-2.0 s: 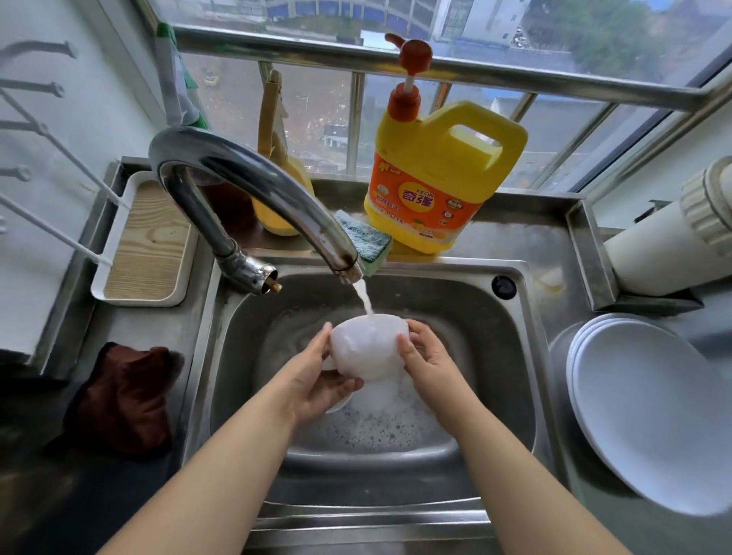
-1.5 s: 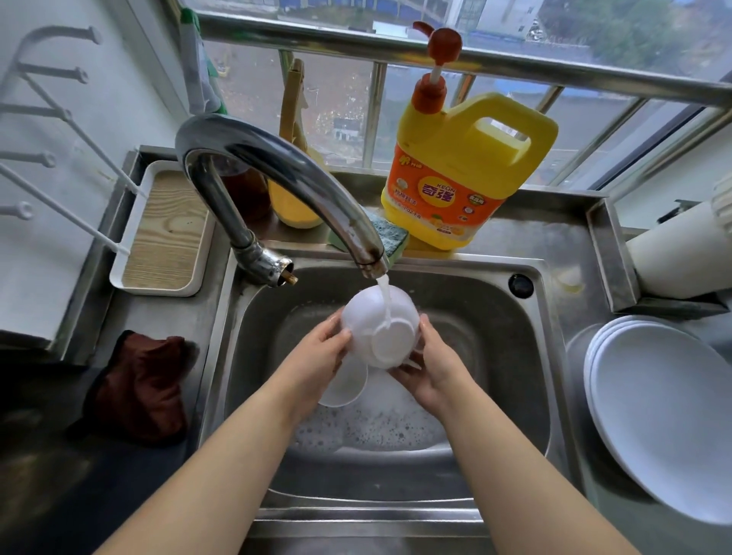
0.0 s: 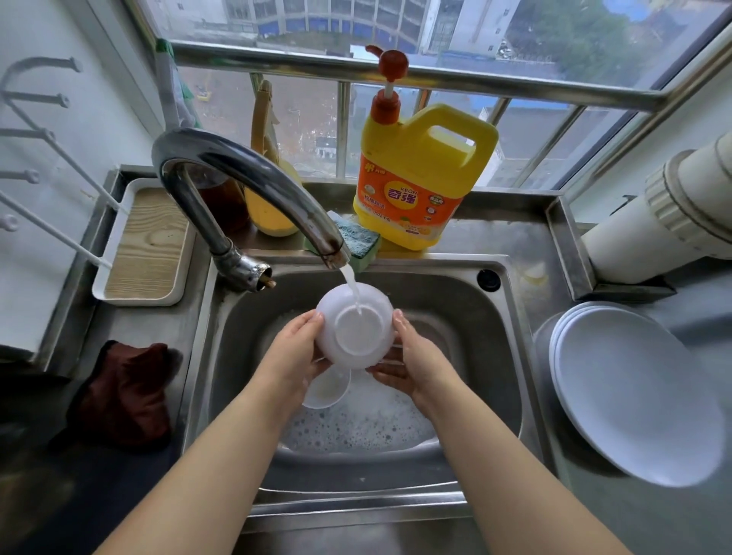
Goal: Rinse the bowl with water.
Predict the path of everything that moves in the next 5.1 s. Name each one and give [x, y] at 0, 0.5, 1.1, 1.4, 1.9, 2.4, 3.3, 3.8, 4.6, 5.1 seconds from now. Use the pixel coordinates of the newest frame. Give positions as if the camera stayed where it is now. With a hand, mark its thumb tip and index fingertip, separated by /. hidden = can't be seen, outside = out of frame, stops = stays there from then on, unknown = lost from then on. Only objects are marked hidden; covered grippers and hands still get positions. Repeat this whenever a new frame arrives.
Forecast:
small white bowl: [356, 326] [346, 334] [353, 333] [363, 329] [372, 315] [369, 322] [357, 321] [364, 316] [358, 332] [352, 333]
left hand: [322, 312]/[334, 312] [310, 319]/[332, 327] [317, 325]/[330, 336] [337, 325]/[334, 323] [357, 323]/[343, 300] [330, 322]/[339, 300] [346, 351]/[337, 311] [348, 343]/[348, 309] [336, 335]/[342, 309] [331, 341]/[336, 311]
right hand: [393, 310]/[374, 335] [373, 311]/[372, 328] [387, 325]/[375, 318] [395, 317]/[379, 321] [403, 310]/[373, 312] [390, 313]/[393, 302] [367, 372]/[369, 364] [365, 365]/[367, 367] [373, 372]/[384, 364] [371, 375]/[379, 370]

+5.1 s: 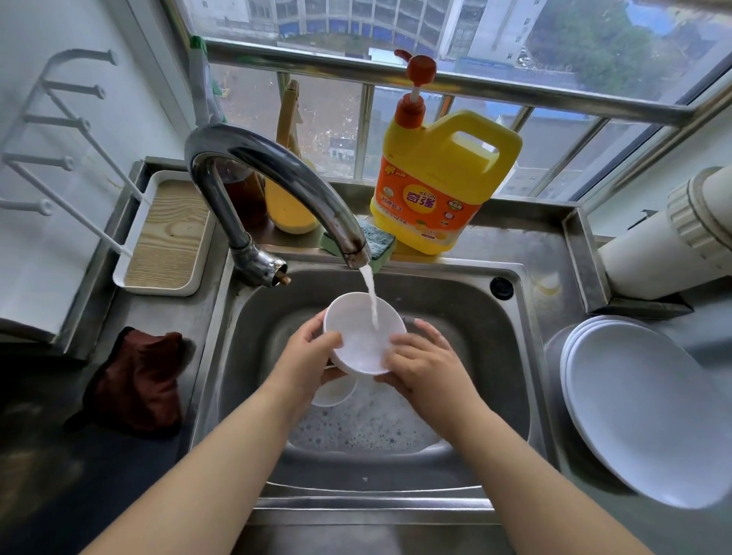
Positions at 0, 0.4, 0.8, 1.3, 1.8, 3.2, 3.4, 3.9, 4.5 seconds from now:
small white bowl: [364, 333] [364, 334] [370, 330] [372, 321] [357, 312] [348, 330] [357, 329] [390, 327] [404, 355]
left hand: [342, 340]/[349, 311] [342, 343]/[339, 313] [352, 308]/[356, 308] [343, 315]/[347, 287] [345, 296]/[335, 274] [316, 306]/[335, 306] [335, 312]/[341, 305] [360, 326]/[365, 304] [329, 357]/[332, 350]
right hand: [380, 376]/[389, 372] [387, 379]/[392, 367] [376, 346]/[381, 343] [409, 299]/[396, 288] [395, 299]/[364, 316] [388, 315]/[369, 317] [396, 318]/[375, 319] [424, 321]/[410, 317] [430, 347]/[418, 353]

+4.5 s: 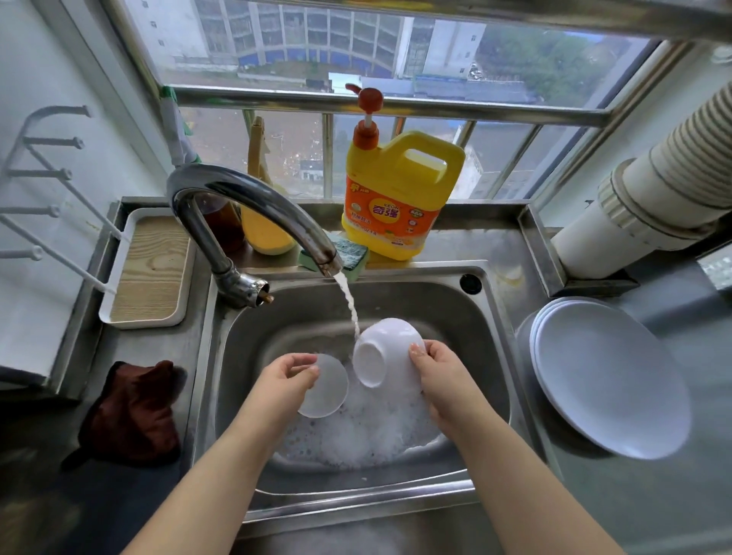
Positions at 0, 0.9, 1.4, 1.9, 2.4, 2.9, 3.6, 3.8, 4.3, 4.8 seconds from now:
small white bowl: [388, 355] [612, 357] [596, 367] stops
small white bowl: [321, 386] [321, 386] [321, 386] [321, 386] [334, 364] [376, 329] [358, 331] [363, 334] [356, 311] [356, 310]
left hand: [317, 365]/[320, 358] [414, 393]/[421, 390] [400, 385]/[409, 384] [286, 403]/[295, 398] [293, 406]/[298, 398] [354, 356]/[354, 330] [326, 326]/[337, 343] [324, 319]/[343, 345] [327, 320]/[334, 309] [334, 312]/[328, 286]
right hand: [410, 343]/[400, 351] [582, 402]/[595, 409] [558, 387]/[566, 366] [349, 393]/[361, 387] [364, 383]/[361, 383] [406, 349]/[395, 348] [373, 335]/[373, 328] [376, 326]/[381, 325] [384, 294]/[373, 317] [390, 298]/[369, 323]

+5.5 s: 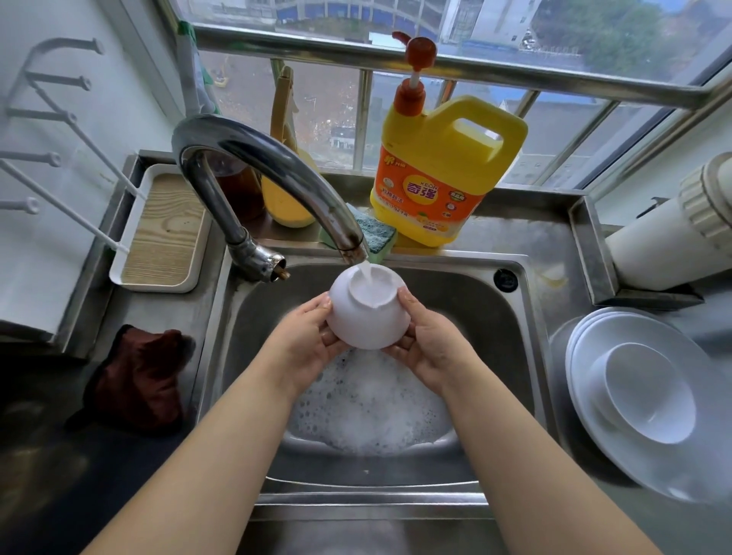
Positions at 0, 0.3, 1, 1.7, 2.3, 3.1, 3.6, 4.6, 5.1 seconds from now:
small white bowl: [368, 306] [361, 319] [368, 333] [370, 338] [379, 329] [377, 311] [368, 306] [365, 318] [357, 308]
left hand: [332, 301]/[348, 291] [327, 318]/[346, 321] [336, 353]/[352, 325] [344, 357]/[360, 331] [356, 350]/[355, 316] [333, 294]/[346, 278] [347, 306]/[332, 282] [336, 321]/[329, 293] [324, 310]/[347, 301]
right hand: [394, 288]/[385, 306] [373, 308]/[379, 310] [391, 381]/[393, 372] [379, 378]/[393, 375] [387, 373]/[396, 377] [414, 314]/[398, 320] [412, 297]/[380, 315] [409, 320]/[384, 319] [386, 301]/[379, 309]

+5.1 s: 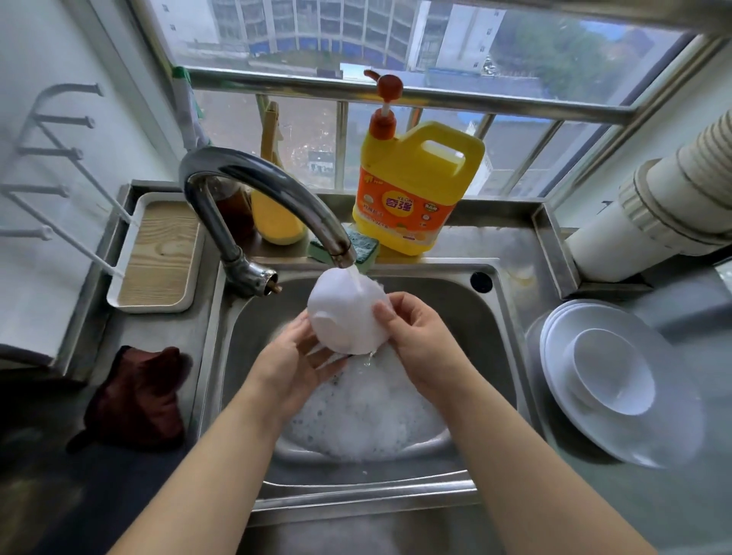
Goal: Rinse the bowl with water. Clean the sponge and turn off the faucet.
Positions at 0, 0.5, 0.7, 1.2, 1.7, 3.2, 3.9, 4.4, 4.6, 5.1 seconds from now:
small white bowl: [348, 311] [384, 332] [384, 317] [376, 354] [489, 370] [599, 358] stops
green sponge: [359, 247] [359, 247] [359, 247] [359, 247] [359, 247] [359, 247] [368, 251] [360, 328] [355, 329] [360, 316]
left hand: [317, 316]/[338, 307] [354, 354]/[354, 318] [365, 337]/[351, 300] [336, 331]/[344, 352] [399, 382]/[403, 381] [223, 382]/[221, 370] [290, 349]/[292, 338] [358, 320]/[346, 307] [347, 304]/[342, 313] [351, 300]/[354, 315]
right hand: [374, 303]/[368, 311] [401, 378]/[401, 376] [398, 364]/[397, 356] [399, 358]/[394, 358] [512, 386]/[506, 382] [363, 321]/[364, 326] [375, 250]/[368, 246] [355, 324]/[370, 297] [345, 322]/[356, 316] [346, 296]/[342, 313]

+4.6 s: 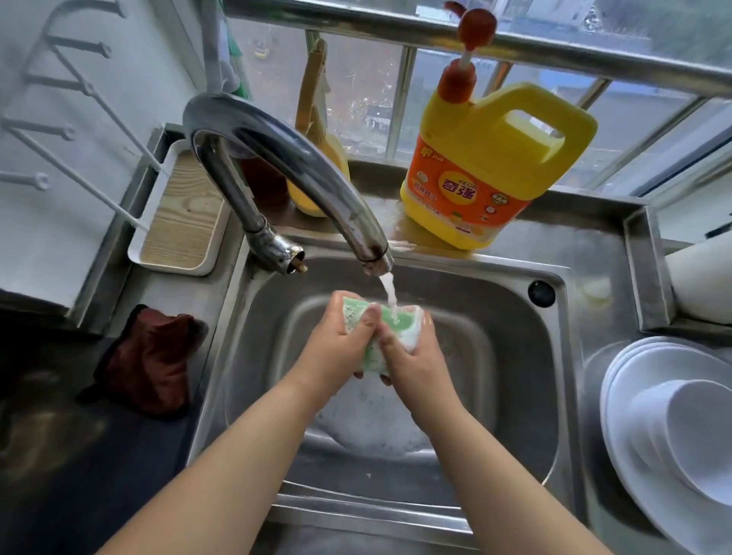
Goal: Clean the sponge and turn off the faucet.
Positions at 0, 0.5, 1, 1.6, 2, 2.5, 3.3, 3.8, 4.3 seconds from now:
green sponge: [381, 332] [389, 318] [381, 322] [366, 331] [409, 331] [468, 341] [348, 317] [293, 344] [335, 346]
left hand: [376, 302]/[370, 309] [382, 296]/[383, 311] [389, 305]/[379, 319] [355, 313]/[347, 296] [394, 311]/[404, 306] [419, 268]/[437, 282] [340, 317]/[333, 310] [289, 343]/[274, 333] [329, 344]/[320, 333]
right hand: [371, 323]/[386, 314] [376, 295]/[369, 309] [381, 296]/[373, 321] [377, 299]/[376, 296] [418, 316]/[421, 314] [483, 329]/[484, 329] [408, 286]/[382, 286] [382, 267]/[382, 289] [397, 280]/[400, 315]

